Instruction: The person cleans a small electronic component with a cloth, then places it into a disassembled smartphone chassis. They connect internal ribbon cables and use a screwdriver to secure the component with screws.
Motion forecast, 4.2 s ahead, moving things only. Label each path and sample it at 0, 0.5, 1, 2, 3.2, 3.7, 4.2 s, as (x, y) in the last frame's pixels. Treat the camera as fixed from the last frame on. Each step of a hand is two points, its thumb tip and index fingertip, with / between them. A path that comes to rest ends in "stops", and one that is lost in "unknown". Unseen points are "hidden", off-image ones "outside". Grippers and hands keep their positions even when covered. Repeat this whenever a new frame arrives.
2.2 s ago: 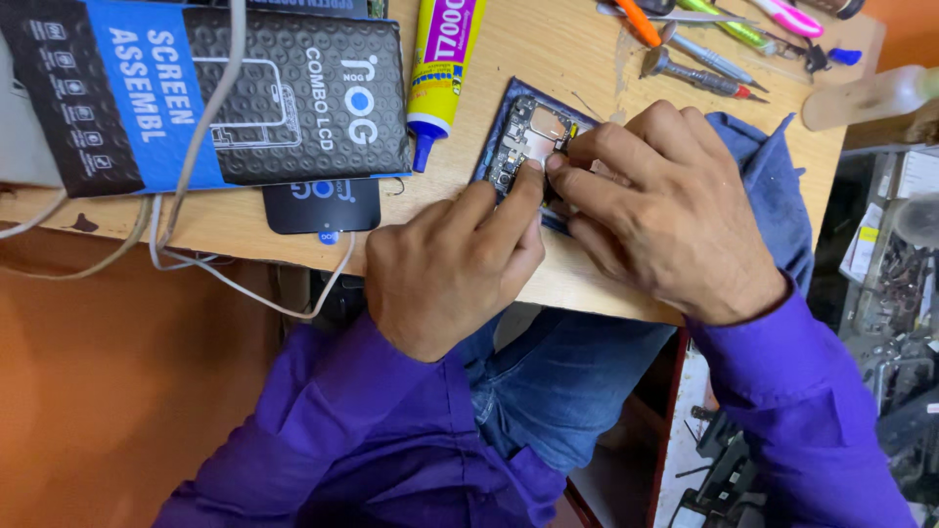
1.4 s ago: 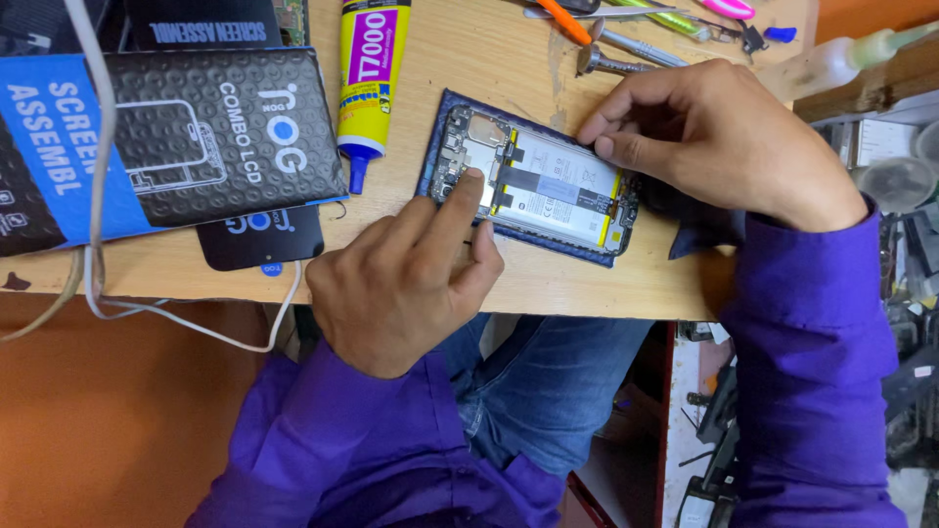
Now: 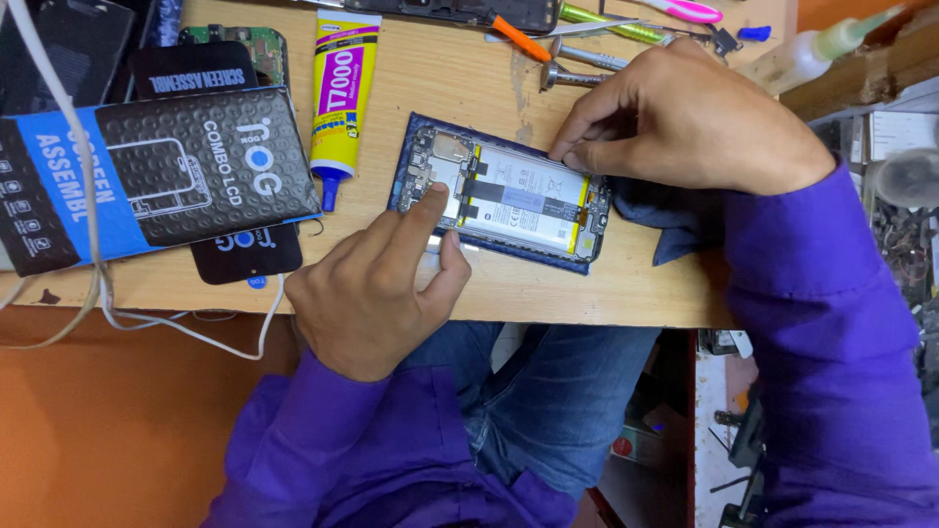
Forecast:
right hand: (581, 161)/(564, 144) (577, 163)/(563, 147) (572, 157)/(562, 138) (532, 144)/(525, 121) (485, 136)/(482, 119) (480, 131)/(479, 122) (472, 138)/(466, 129)

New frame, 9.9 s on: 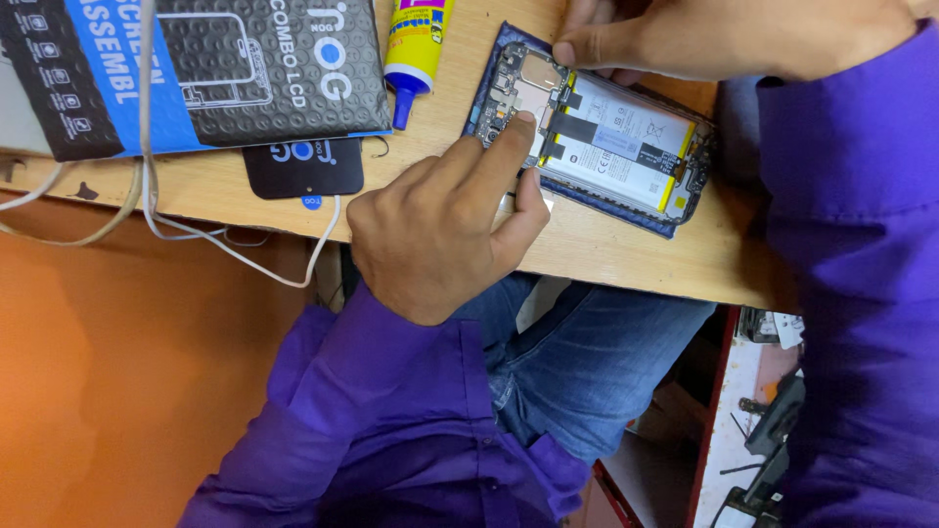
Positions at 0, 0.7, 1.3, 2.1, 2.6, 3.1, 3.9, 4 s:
left hand: (523, 170)/(523, 110) (524, 170)/(523, 113) (525, 169)/(525, 111) (527, 169)/(527, 110) (525, 169)/(525, 111) (546, 172)/(533, 127) (557, 149)/(561, 59) (559, 152)/(561, 61)
right hand: (562, 48)/(574, 39) (578, 44)/(576, 46) (572, 43)/(572, 43) (580, 40)/(576, 43) (573, 44)/(571, 46) (583, 44)/(577, 45) (592, 38)/(581, 32) (593, 40)/(581, 32)

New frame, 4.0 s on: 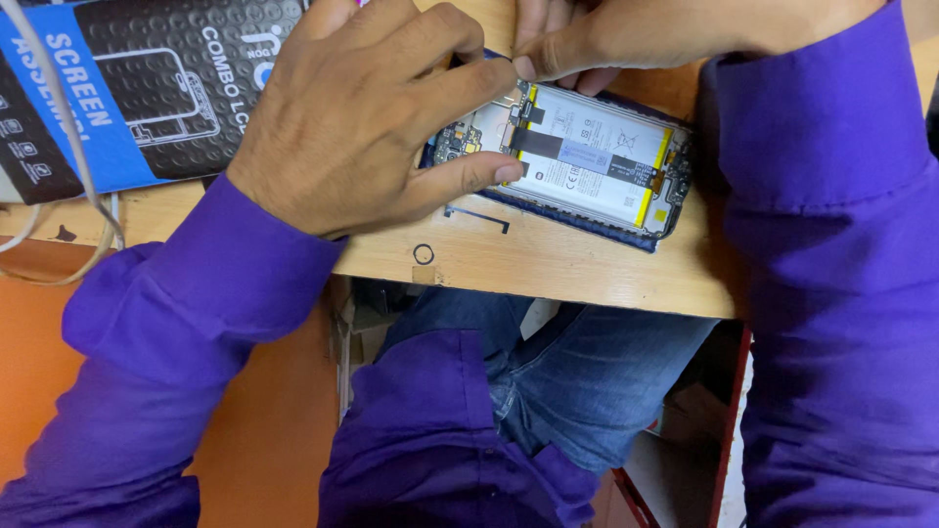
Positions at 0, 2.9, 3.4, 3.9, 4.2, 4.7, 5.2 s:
left hand: (503, 173)/(492, 83) (490, 175)/(489, 93) (487, 210)/(482, 103) (483, 210)/(473, 100) (488, 209)/(474, 100) (490, 209)/(480, 102) (487, 206)/(481, 106)

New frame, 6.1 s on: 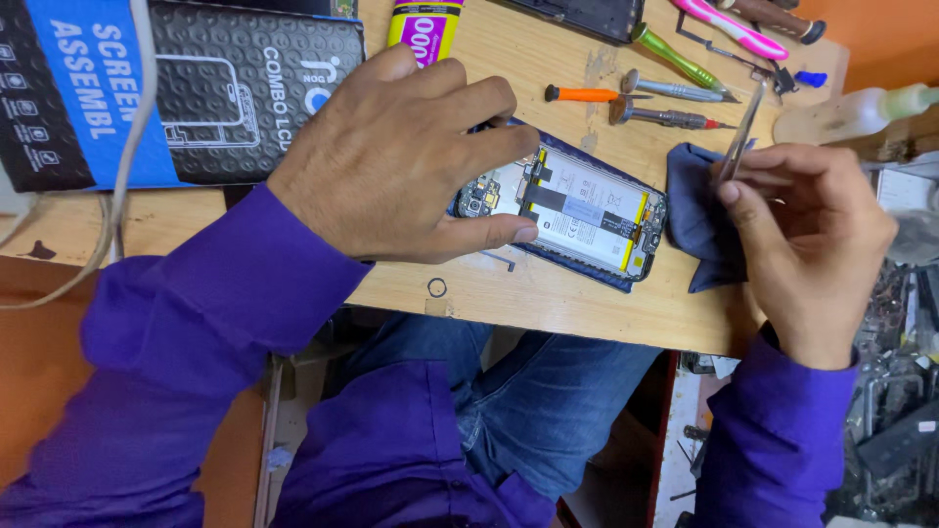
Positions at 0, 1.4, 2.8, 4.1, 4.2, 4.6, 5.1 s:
metal tweezers: (739, 138) (641, 91) (618, 97) (579, 118) (576, 122) stops
left hand: (521, 236)/(517, 141) (534, 233)/(537, 137) (531, 225)/(527, 140) (523, 230)/(522, 138) stops
right hand: (751, 173)/(789, 149) (594, 120)/(626, 83) (593, 126)/(606, 108) (593, 118)/(591, 106) (594, 119)/(590, 106) (595, 123)/(594, 111) (595, 122)/(599, 109)

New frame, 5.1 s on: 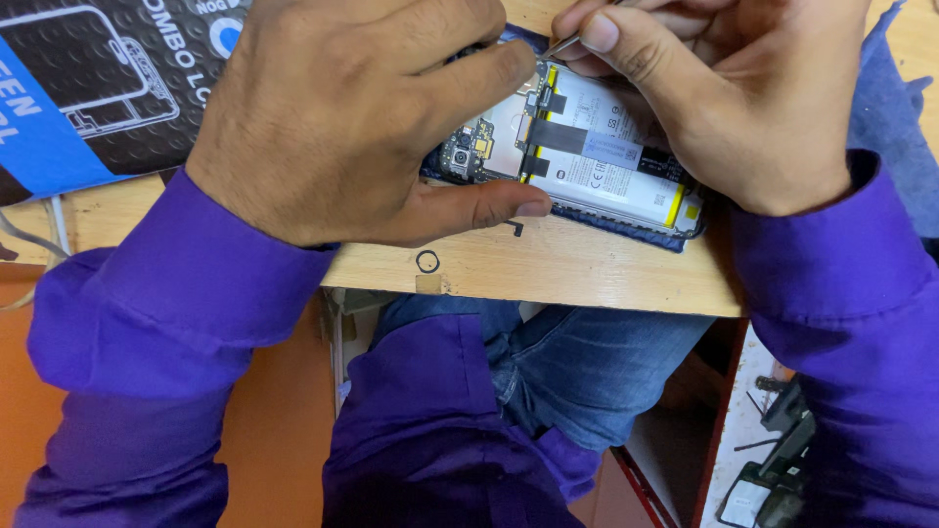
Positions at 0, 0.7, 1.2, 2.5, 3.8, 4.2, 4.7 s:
left hand: (505, 201)/(491, 74) (498, 203)/(491, 76) (499, 209)/(490, 80) (489, 210)/(487, 79) (480, 220)/(489, 55) (476, 218)/(478, 75) (474, 217)/(476, 72)
right hand: (605, 30)/(612, 7) (620, 52)/(622, 30) (598, 28)/(587, 1) (613, 55)/(604, 28) (618, 51)/(611, 27) stops

